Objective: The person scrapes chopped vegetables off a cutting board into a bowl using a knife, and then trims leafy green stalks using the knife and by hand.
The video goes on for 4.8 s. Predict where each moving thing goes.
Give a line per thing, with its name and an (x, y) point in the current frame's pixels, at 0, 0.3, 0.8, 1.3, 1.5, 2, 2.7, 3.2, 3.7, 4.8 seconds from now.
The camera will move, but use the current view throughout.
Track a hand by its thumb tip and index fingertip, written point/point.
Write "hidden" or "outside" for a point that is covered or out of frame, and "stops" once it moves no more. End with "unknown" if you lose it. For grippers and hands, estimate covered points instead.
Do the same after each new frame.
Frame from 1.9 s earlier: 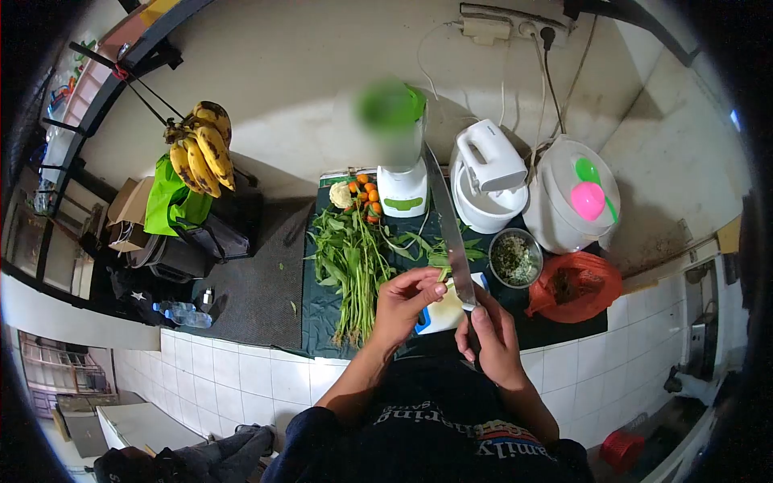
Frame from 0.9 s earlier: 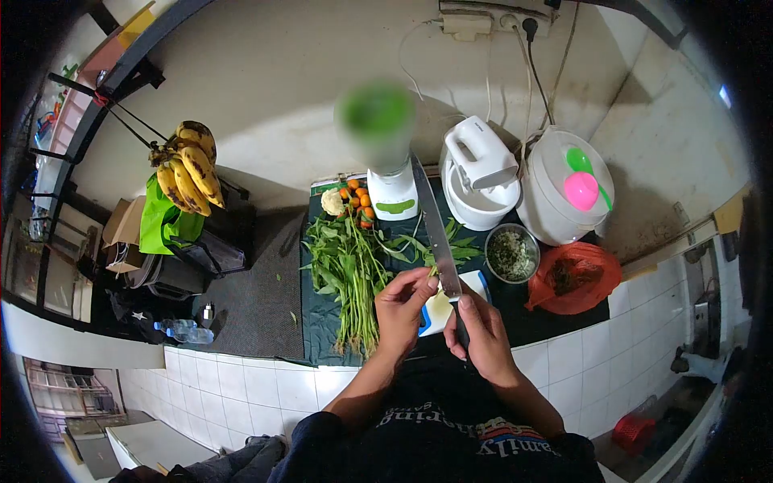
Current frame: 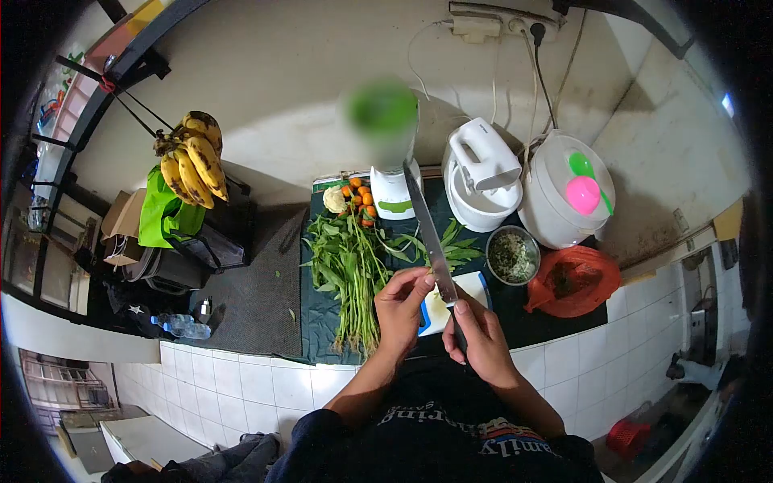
large kitchen knife with black handle: (438, 262) (436, 264) (435, 267) (432, 273) (431, 272) (431, 273) (433, 278) (431, 281) (435, 274) (425, 284)
short green stalk piece: (431, 277) (430, 277) (431, 277) (427, 268) (427, 266) (427, 270) (430, 273) (427, 271) (429, 270) (415, 264)
left hand: (431, 280)/(427, 271) (429, 282)/(426, 272) (422, 281)/(426, 271) (423, 280)/(428, 253) (423, 281)/(431, 252) (422, 278)/(436, 255) (427, 278)/(438, 254) (420, 275)/(430, 253) (419, 277)/(427, 264) (410, 271)/(426, 251)
right hand: (460, 303)/(439, 291) (457, 305)/(442, 282) (456, 306)/(441, 287) (453, 313)/(441, 288) (453, 312)/(440, 290) (452, 312)/(440, 292) (453, 316)/(442, 295) (451, 318)/(441, 300) (454, 311)/(440, 297) (445, 322)/(437, 299)

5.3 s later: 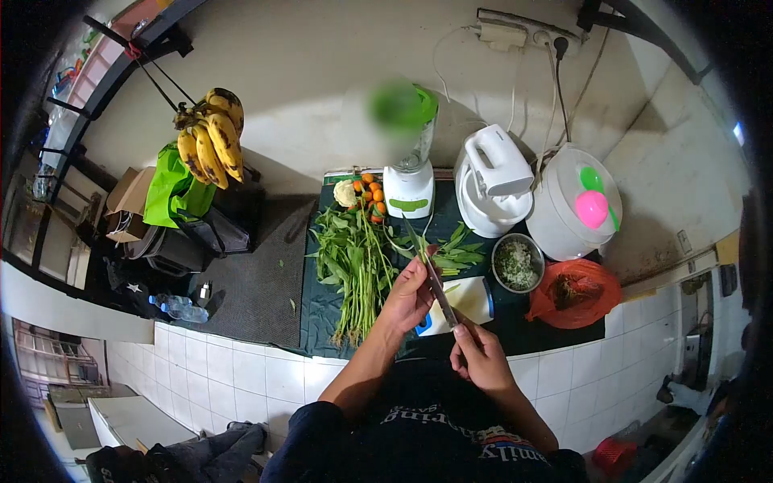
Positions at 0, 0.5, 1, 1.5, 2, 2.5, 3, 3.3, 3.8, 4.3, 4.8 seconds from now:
large kitchen knife with black handle: (440, 295) (509, 340) (511, 334) (509, 330) (499, 324) (488, 296) (464, 250) (450, 244) (450, 241) (447, 245) (448, 249)
short green stalk piece: (423, 255) (440, 294) hidden hidden hidden hidden hidden hidden hidden hidden hidden
short green stalk piece: hidden hidden hidden hidden (455, 265) (439, 263) (438, 263) (438, 271) stops
left hand: (419, 262)/(433, 247) (433, 297)/(431, 290) (446, 296)/(450, 284) (451, 272)/(456, 266) (451, 268)/(454, 263) (438, 250)/(440, 249) (433, 271)/(436, 254) (431, 275)/(436, 263) (432, 270)/(439, 262) (431, 276)/(435, 265) (433, 277)/(437, 266)
right hand: (458, 329)/(448, 312) (524, 363)/(511, 367) (521, 352)/(510, 355) (517, 349)/(511, 347) (508, 344)/(503, 342) (501, 323)/(493, 316) (487, 293)/(457, 280) (480, 292)/(446, 282) (477, 290)/(450, 274) (471, 297)/(448, 273) (472, 298)/(449, 274)

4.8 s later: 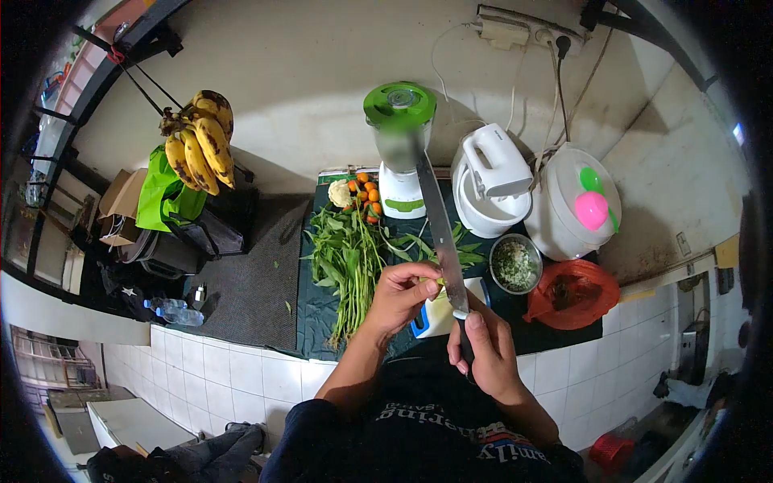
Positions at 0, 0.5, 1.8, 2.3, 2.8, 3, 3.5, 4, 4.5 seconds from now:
large kitchen knife with black handle: (449, 260) (445, 262) (425, 279) (417, 286) (419, 286) (410, 292) (413, 289) (410, 297) (406, 300)
short green stalk piece: (438, 283) (436, 285) (426, 291) (427, 301) (429, 304) (424, 312) (426, 312) (427, 325) (429, 329)
left hand: (433, 287)/(437, 276) (431, 288)/(432, 279) (425, 294)/(416, 257) (423, 303)/(413, 274) (419, 301)/(411, 267) (417, 303)/(410, 273) (413, 301)/(407, 273) (416, 312)/(410, 290) (413, 323)/(409, 301)
right hand: (474, 311)/(449, 285) (467, 316)/(446, 289) (453, 338)/(440, 303) (447, 342)/(436, 306) (454, 339)/(437, 305) (445, 347)/(431, 313) (447, 340)/(429, 316) (445, 344)/(427, 310) (439, 345)/(424, 309)

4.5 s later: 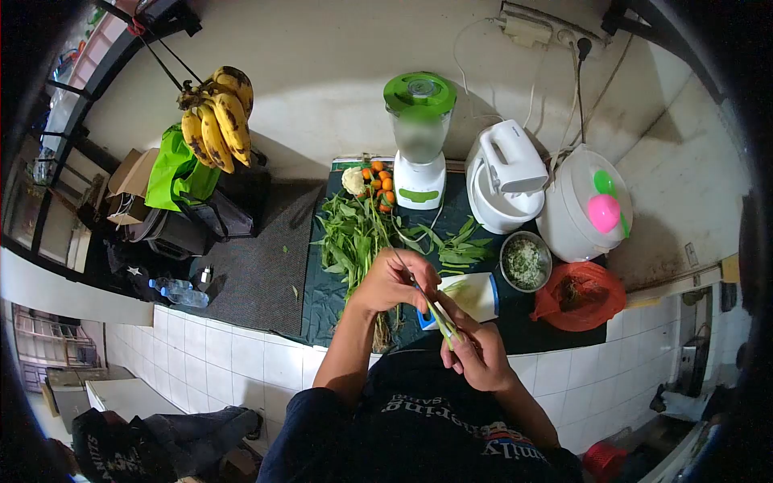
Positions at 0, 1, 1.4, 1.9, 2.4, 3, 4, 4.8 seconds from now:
large kitchen knife with black handle: (420, 287) (438, 263) (512, 266) (515, 289) (497, 281) (503, 220) (466, 249) (448, 249)
short green stalk piece: (441, 319) (455, 297) (449, 260) hidden hidden hidden hidden hidden
left hand: (425, 312)/(423, 289) (444, 293)/(453, 262) (433, 263)/(431, 252) (436, 274)/(428, 253) (435, 273)/(441, 268) (448, 286)/(455, 276) (438, 269)/(444, 260) (435, 276)/(440, 265)
right hand: (451, 335)/(438, 297) (461, 299)/(449, 279) (526, 299)/(507, 283) (526, 318)/(516, 300) (507, 311)/(495, 295) (470, 279)/(492, 245) (476, 306)/(460, 282) (483, 296)/(453, 281)

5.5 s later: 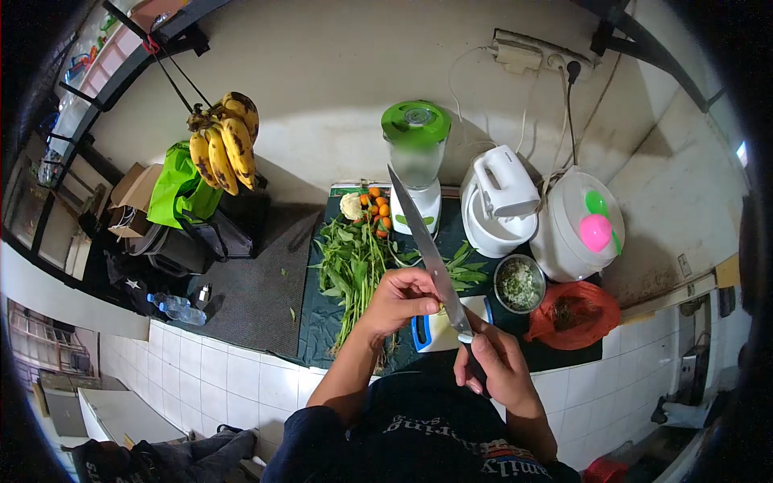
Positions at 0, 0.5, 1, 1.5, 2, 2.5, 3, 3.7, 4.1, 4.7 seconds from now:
large kitchen knife with black handle: (442, 283) (441, 287) (448, 285) (439, 292) (430, 305) (422, 300) (424, 295) (420, 296) (413, 292) (467, 290)
short green stalk piece: (438, 304) (438, 305) (434, 297) (440, 311) (438, 317) (434, 317) (436, 317) (436, 320) (428, 315) (439, 283)
left hand: (434, 309)/(436, 290) (435, 313)/(440, 268) (432, 310)/(438, 280) (432, 309)/(431, 300) (430, 309)/(430, 300) (422, 312)/(424, 303) (419, 306)/(424, 296) (419, 311)/(427, 302) (416, 314)/(424, 309) (425, 285)/(427, 285)
right hand: (477, 336)/(455, 307) (470, 343)/(452, 310) (474, 344)/(453, 310) (465, 345)/(449, 309) (452, 353)/(443, 316) (447, 349)/(438, 313) (449, 347)/(441, 312) (445, 342)/(442, 300) (438, 335)/(439, 293) (481, 328)/(479, 300)

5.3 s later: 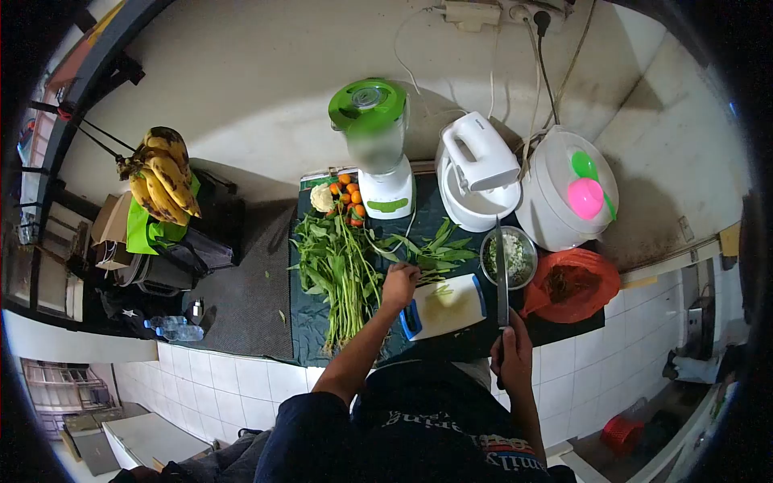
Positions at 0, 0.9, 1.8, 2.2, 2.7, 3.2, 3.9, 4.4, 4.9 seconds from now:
large kitchen knife with black handle: (502, 298) (464, 299) (434, 273) (426, 280) (421, 286) (421, 284) (428, 281) (415, 295) (412, 303)
short green stalk piece: hidden (416, 271) (421, 314) (423, 317) (417, 318) (418, 319) (420, 316) (416, 319) (415, 327)
left hand: (418, 274)/(417, 269) (418, 273)/(418, 268) (409, 310)/(420, 302) (412, 320)/(421, 308) (403, 319)/(418, 310) (404, 317)/(419, 310) (407, 316)/(422, 308) (407, 319)/(417, 311) (408, 328)/(414, 316)
right hand: (508, 328)/(506, 310) (478, 324)/(473, 311) (465, 329)/(426, 310) (459, 340)/(422, 316) (455, 348)/(422, 322) (457, 345)/(422, 322) (463, 341)/(424, 319) (455, 357)/(424, 322) (448, 370)/(422, 326)

